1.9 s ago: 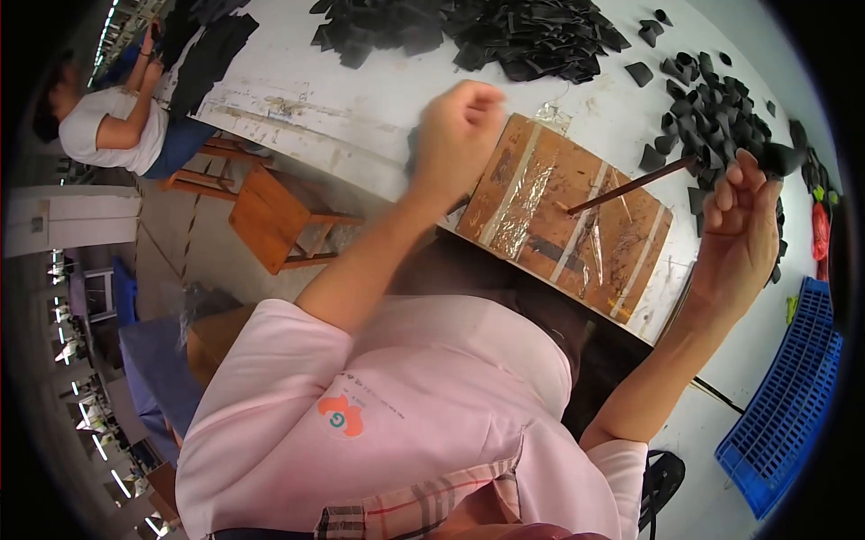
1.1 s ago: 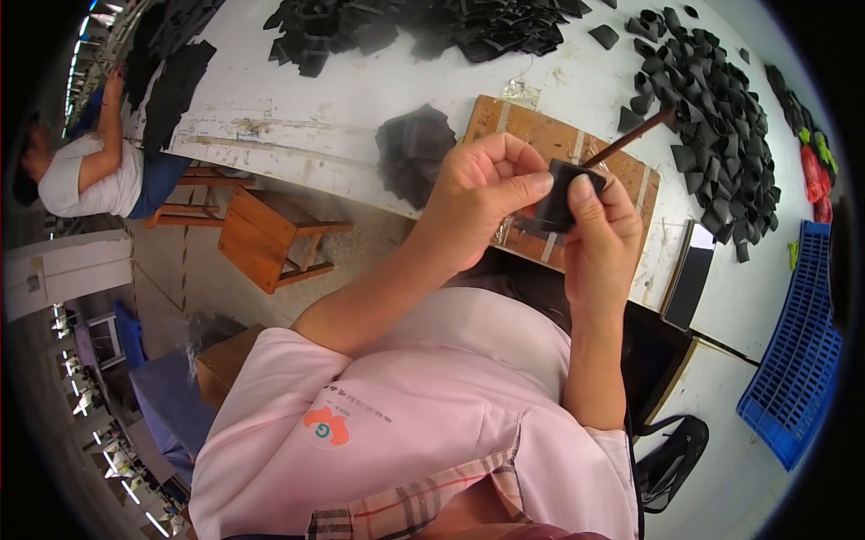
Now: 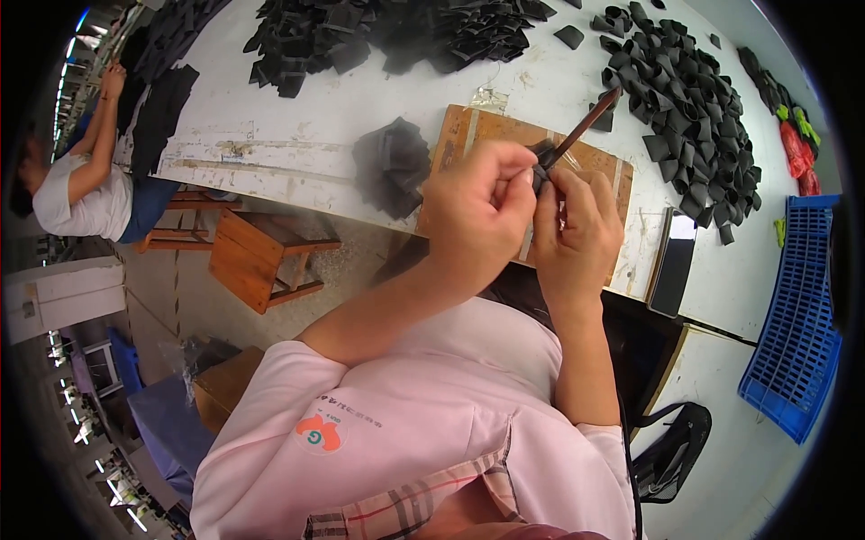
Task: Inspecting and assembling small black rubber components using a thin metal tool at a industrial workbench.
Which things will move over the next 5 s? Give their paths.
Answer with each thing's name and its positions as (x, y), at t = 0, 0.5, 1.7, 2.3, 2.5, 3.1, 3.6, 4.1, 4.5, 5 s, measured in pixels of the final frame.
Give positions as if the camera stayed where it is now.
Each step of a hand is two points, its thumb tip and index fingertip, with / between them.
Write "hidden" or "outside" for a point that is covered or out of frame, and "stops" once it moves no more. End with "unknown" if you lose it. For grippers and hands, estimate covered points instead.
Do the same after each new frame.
small black rubber sleeve: (543, 162) (570, 175) (594, 126) (573, 94) (569, 94) (611, 109) (575, 103) (565, 109) (593, 97) (587, 149)
left hand: (525, 173)/(524, 160) (537, 160)/(542, 144) (589, 103)/(594, 94) (530, 49)/(539, 51) (509, 61)/(525, 61) (608, 104)/(600, 98) (559, 87)/(562, 87) (565, 123)/(558, 122) (563, 133)/(567, 123) (557, 159)/(553, 150)
right hand: (550, 185)/(554, 180) (595, 159)/(579, 192) (564, 146)/(603, 115) (568, 129)/(597, 115) (594, 121)/(605, 117) (604, 130)/(604, 130) (590, 125)/(597, 120) (594, 133)/(598, 129) (616, 122)/(617, 121) (608, 179)/(591, 191)

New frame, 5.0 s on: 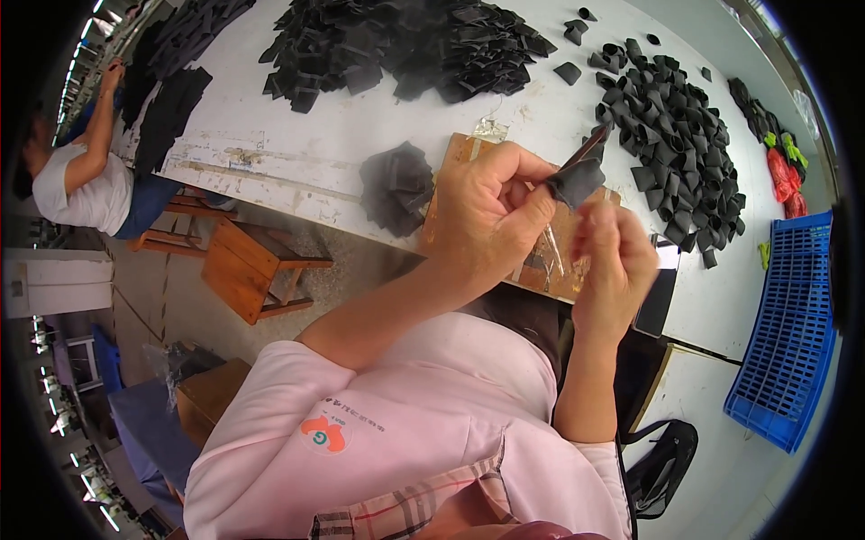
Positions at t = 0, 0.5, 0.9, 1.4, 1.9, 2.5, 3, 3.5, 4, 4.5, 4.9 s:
small black rubber sleeve: (578, 178) (566, 224) hidden hidden hidden hidden hidden hidden hidden hidden hidden
small black rubber sleeve: hidden hidden (412, 171) (406, 172) (550, 255) (570, 296) (568, 288) (599, 196) (583, 161) (576, 158) (584, 152)
left hand: (552, 186)/(549, 178) (542, 238)/(532, 242) (451, 226)/(446, 220) (406, 177)/(406, 170) (519, 254)/(528, 250) (565, 297)/(556, 298) (558, 288)/(564, 269) (560, 179)/(567, 155) (554, 151)/(560, 133) (563, 138)/(564, 107) (565, 149)/(574, 136)
right hand: (597, 205)/(581, 216) (580, 244)/(587, 237) (708, 186)/(702, 182) (567, 248)/(561, 249) (570, 235)/(558, 245) (567, 295)/(573, 292) (578, 265)/(571, 266) (628, 153)/(609, 179) (601, 121)/(587, 154) (578, 138)/(569, 170) (561, 194)/(584, 156)

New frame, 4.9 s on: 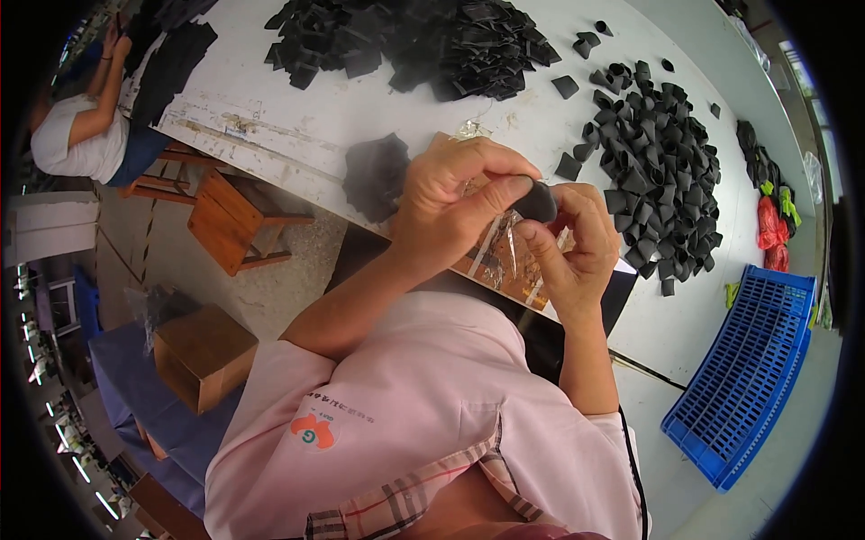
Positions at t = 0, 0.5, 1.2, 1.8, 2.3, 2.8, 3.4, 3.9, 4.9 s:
small black rubber sleeve: hidden hidden hidden hidden (421, 168) (479, 229) (482, 209) (500, 229) (531, 195)
left hand: (524, 190)/(535, 180) (508, 179)/(523, 173) (519, 175)/(525, 165) (397, 144)/(389, 133) (399, 162)/(400, 158) (455, 219)/(463, 211) (468, 216)/(468, 212) (479, 214)/(486, 201) (517, 176)/(519, 144)
right hand: (514, 225)/(544, 194) (551, 211)/(562, 187) (535, 205)/(542, 202) (639, 169)/(610, 158) (473, 218)/(453, 237) (493, 219)/(475, 218) (481, 227)/(489, 221) (523, 236)/(511, 241) (550, 180)/(541, 193)

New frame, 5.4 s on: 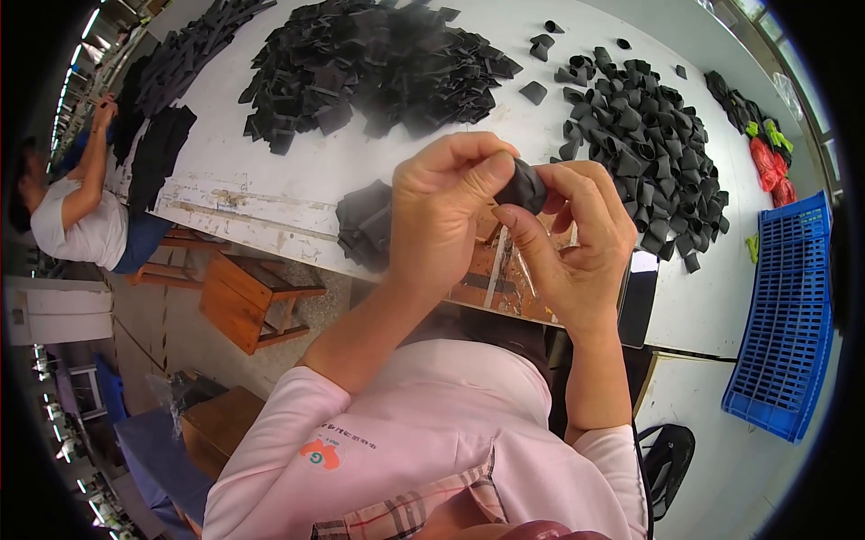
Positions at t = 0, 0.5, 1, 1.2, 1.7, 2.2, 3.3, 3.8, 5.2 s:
small black rubber sleeve: (523, 188) (509, 173) (511, 186) (507, 183) (632, 94) hidden hidden hidden hidden
small black rubber sleeve: hidden hidden hidden hidden hidden (384, 226) (509, 266) (515, 252) (523, 194)
left hand: (508, 165)/(515, 157) (466, 163)/(476, 149) (479, 182)/(480, 170) (521, 189)/(521, 170) (404, 176)/(406, 163) (359, 194)/(360, 189) (511, 278)/(500, 271) (498, 254)/(496, 239) (504, 180)/(507, 170)
right hand: (500, 212)/(537, 182) (525, 192)/(540, 173) (530, 190)/(532, 187) (531, 198)/(532, 195) (641, 121)/(614, 122) (494, 255)/(488, 258) (508, 280)/(523, 261) (523, 248)/(524, 249) (536, 167)/(528, 194)

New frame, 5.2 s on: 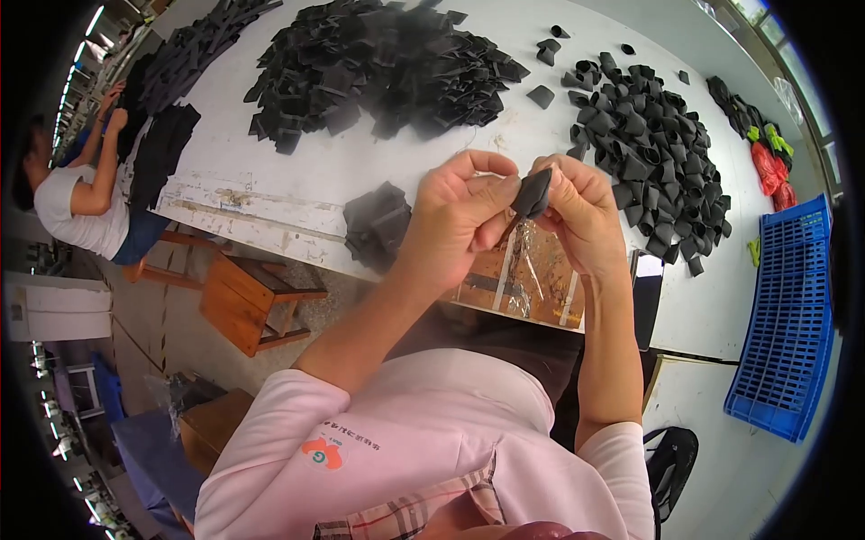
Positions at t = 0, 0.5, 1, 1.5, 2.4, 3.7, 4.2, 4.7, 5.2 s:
small black rubber sleeve: (532, 194) (513, 167) (525, 177) (529, 182) (595, 183) (635, 180) hidden hidden hidden
left hand: (515, 179)/(517, 170) (490, 144)/(500, 137) (511, 161)/(511, 144) (535, 187)/(524, 181) (526, 219)/(525, 188) (479, 287)/(482, 275) (570, 444)/(549, 434) (373, 431)/(442, 399) (366, 431)/(389, 421)
right hand: (547, 167)/(538, 194) (520, 199)/(547, 177) (544, 198)/(549, 196) (543, 187)/(543, 191) (607, 209)/(576, 214) (649, 188)/(637, 181) (498, 274)/(494, 280) (494, 260)/(483, 277) (498, 280)/(485, 295)

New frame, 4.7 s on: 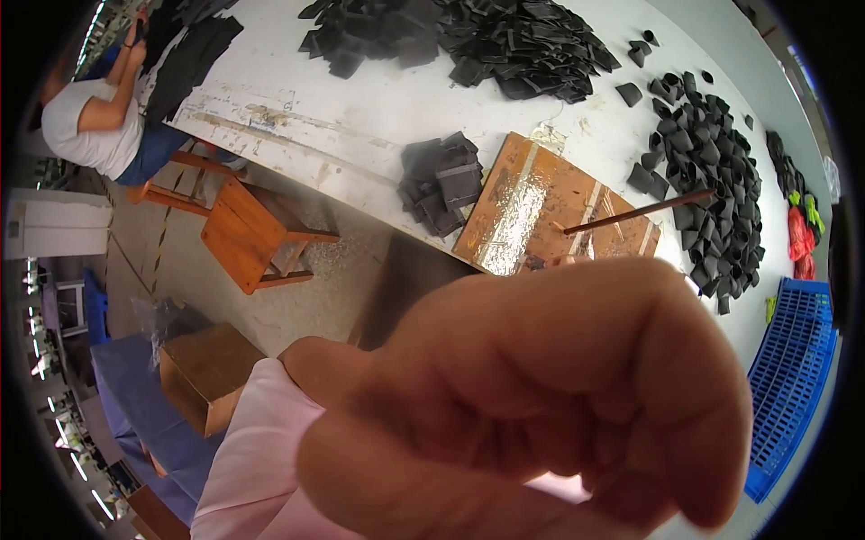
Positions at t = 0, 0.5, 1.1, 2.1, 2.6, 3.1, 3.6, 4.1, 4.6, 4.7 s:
small black rubber sleeve: (459, 185) (459, 185) (459, 185) (527, 220) (559, 245) (596, 248) (648, 189) (669, 198) (653, 169) (650, 170)
left hand: (657, 529)/(697, 464) (578, 516)/(584, 490) (400, 321)/(390, 295) (521, 218)/(518, 222) (546, 245)/(549, 235) (572, 240)/(579, 230) (607, 150)/(628, 154) (659, 174)/(661, 124) (636, 148)/(645, 135) (632, 150)/(642, 140)
right hand: (564, 248)/(544, 263) (561, 269)/(540, 282) (482, 183)/(488, 169) (535, 246)/(543, 233) (561, 251)/(569, 243) (617, 238)/(606, 257) (678, 164)/(657, 189) (685, 182)/(679, 178) (653, 197)/(663, 192) (651, 193)/(657, 192)

